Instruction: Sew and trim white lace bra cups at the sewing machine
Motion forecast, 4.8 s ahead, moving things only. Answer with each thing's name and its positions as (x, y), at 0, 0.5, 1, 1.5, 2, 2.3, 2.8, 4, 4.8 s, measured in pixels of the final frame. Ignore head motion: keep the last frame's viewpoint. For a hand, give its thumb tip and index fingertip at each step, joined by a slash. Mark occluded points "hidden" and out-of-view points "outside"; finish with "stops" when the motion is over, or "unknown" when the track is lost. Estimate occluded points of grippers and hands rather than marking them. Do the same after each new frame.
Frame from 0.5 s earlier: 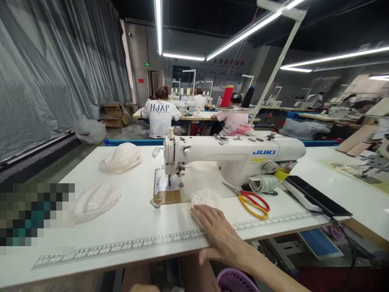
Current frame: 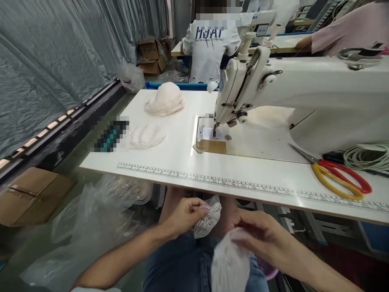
white lace bra cup: (208, 217) (199, 224) (195, 228) (185, 226) (197, 225) (200, 228) (196, 232) (205, 239) (199, 240)
sheer white mesh cup piece: (230, 262) (201, 233) (191, 236) (180, 235) (197, 236) (198, 235) (194, 233) (203, 239) (196, 240)
left hand: (214, 210)/(211, 213) (202, 214)/(203, 228) (199, 228)/(199, 235) (195, 216)/(188, 222) (185, 216)/(185, 208) (198, 236)/(192, 232) (197, 229)/(194, 229) (198, 248)/(202, 241) (192, 251)/(197, 244)
right hand: (226, 230)/(228, 239) (203, 212)/(210, 221) (203, 217)/(196, 210) (188, 230)/(189, 211) (200, 217)/(199, 230) (204, 230)/(201, 232) (200, 230)/(202, 234) (207, 232)/(210, 242) (203, 243)/(204, 245)

